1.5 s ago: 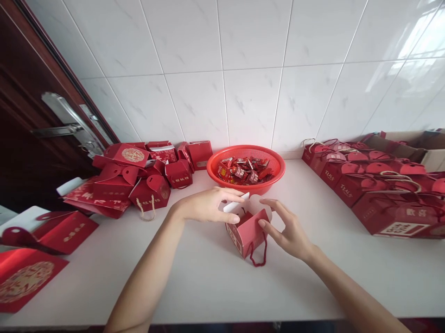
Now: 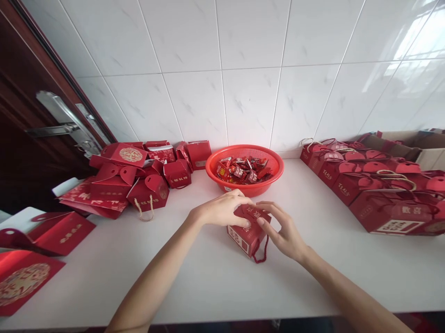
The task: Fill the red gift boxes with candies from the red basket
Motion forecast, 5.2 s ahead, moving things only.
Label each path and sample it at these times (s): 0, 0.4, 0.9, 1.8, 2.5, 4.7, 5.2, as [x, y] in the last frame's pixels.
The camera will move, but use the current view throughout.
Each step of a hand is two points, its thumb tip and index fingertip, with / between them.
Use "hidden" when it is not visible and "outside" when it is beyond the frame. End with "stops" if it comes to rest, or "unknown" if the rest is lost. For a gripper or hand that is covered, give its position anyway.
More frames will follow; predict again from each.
red gift box with red cord handles: [248, 230] [251, 230] [250, 232] [256, 238] [268, 263] outside outside
left hand: [250, 226]/[255, 208] [257, 219]/[252, 210] [258, 219]/[250, 208] [267, 203]/[269, 181] [278, 259]/[286, 214] unknown
right hand: [260, 218]/[253, 210] [267, 202]/[265, 210] [267, 209]/[265, 216] [254, 201]/[258, 187] [253, 219]/[248, 205] outside [287, 207]/[280, 208]

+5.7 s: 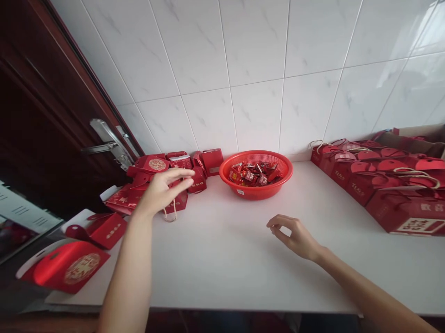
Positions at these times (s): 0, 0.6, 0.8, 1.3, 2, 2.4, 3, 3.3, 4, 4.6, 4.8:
red gift box with round gold emblem and tan rope handles: [175, 200] [175, 194] [183, 195] [181, 196] [235, 219] [263, 218] [259, 222] [253, 218] [248, 215] [250, 219] [251, 224]
right hand: [273, 228]/[268, 231] [275, 225]/[269, 230] [275, 225]/[269, 228] [273, 231]/[265, 234] [272, 228]/[265, 227] [274, 219]/[268, 217] [270, 231]/[259, 208] [257, 230]/[256, 206] [266, 212]/[269, 207] stops

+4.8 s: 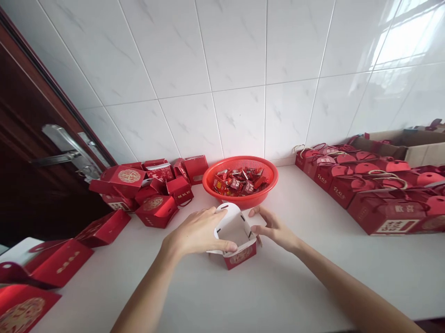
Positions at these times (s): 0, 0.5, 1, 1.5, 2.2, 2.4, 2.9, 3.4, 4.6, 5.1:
red LOVE candy packet with yellow label: hidden hidden hidden [221, 183] [225, 177] [226, 175] [223, 175] [216, 169] [267, 192] [273, 190]
left hand: [236, 247]/[228, 223] [222, 186]/[228, 181] [226, 186]/[230, 180] [225, 175]/[227, 172] [225, 167]/[221, 169] [226, 166]/[221, 168] [219, 164]/[216, 167] [212, 162]/[209, 163] [238, 187]/[238, 189] [233, 193]/[234, 192]
right hand: [250, 226]/[253, 218] [258, 214]/[252, 207] [254, 215]/[251, 208] [253, 215]/[250, 209] [254, 217]/[251, 212] [257, 215]/[254, 210] [259, 216]/[254, 209] [259, 215]/[253, 209] [268, 199]/[260, 199] [273, 194]/[266, 199]

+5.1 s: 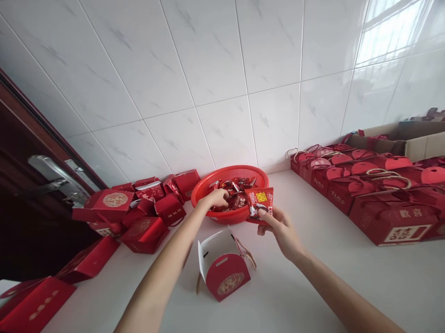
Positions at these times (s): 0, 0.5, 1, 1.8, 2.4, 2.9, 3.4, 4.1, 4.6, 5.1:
red LOVE candy packet with yellow label: [260, 204] [258, 207] [257, 208] [260, 206] [262, 206] [260, 206] [264, 204] [269, 205] stops
left hand: [225, 207]/[227, 206] [235, 214]/[236, 204] [239, 209]/[238, 206] [240, 197]/[239, 195] [244, 195]/[240, 192] [243, 207]/[243, 199] [244, 191]/[243, 185] [255, 196]/[254, 199] [255, 201]/[251, 206] [239, 193]/[239, 198]
right hand: [259, 209]/[255, 215] [257, 211]/[253, 217] [256, 212]/[254, 219] [259, 210]/[258, 217] [260, 209]/[259, 217] [260, 210]/[259, 216] [261, 207]/[261, 212] [259, 210]/[264, 212] stops

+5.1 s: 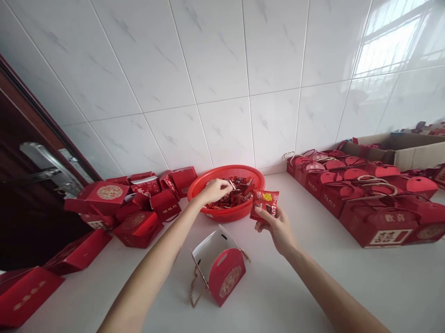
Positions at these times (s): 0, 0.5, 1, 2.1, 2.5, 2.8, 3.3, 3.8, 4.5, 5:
small red candy with white label: hidden hidden hidden hidden hidden hidden [231, 188] [229, 184] [226, 191] [230, 210]
left hand: [236, 192]/[235, 197] [234, 211]/[234, 210] [236, 205]/[240, 199] [230, 198]/[234, 196] [234, 208]/[240, 190] [236, 206]/[241, 192] [235, 194]/[238, 190] [231, 189]/[235, 181] [235, 196]/[234, 183] [235, 213]/[239, 198]
right hand: [256, 208]/[260, 210] [255, 209]/[259, 209] [256, 209]/[260, 210] [254, 209]/[259, 210] [254, 210]/[259, 210] [254, 210]/[259, 211] [255, 209]/[259, 210] [255, 209]/[260, 210] [256, 209]/[257, 212] [251, 216]/[248, 215]

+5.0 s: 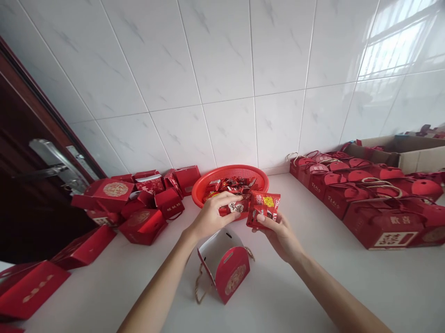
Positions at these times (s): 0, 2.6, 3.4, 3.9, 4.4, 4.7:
red gift box with round gold emblem and tan rope handles: [226, 265] [226, 265] [224, 246] [220, 245] stops
red LOVE candy packet with yellow label: [266, 208] [263, 211] [256, 226] [255, 226] [259, 218] [254, 229]
small red candy with white label: [235, 208] [238, 208] hidden hidden [249, 231] hidden
left hand: [240, 212]/[245, 197] [203, 278]/[225, 279] [203, 237]/[217, 232] [211, 228]/[219, 221] [217, 222]/[225, 219] [219, 226]/[227, 223]
right hand: [258, 215]/[254, 213] [258, 218]/[255, 209] [254, 242]/[255, 237] [254, 241]/[254, 238] [254, 234]/[255, 228] [252, 247]/[250, 239]

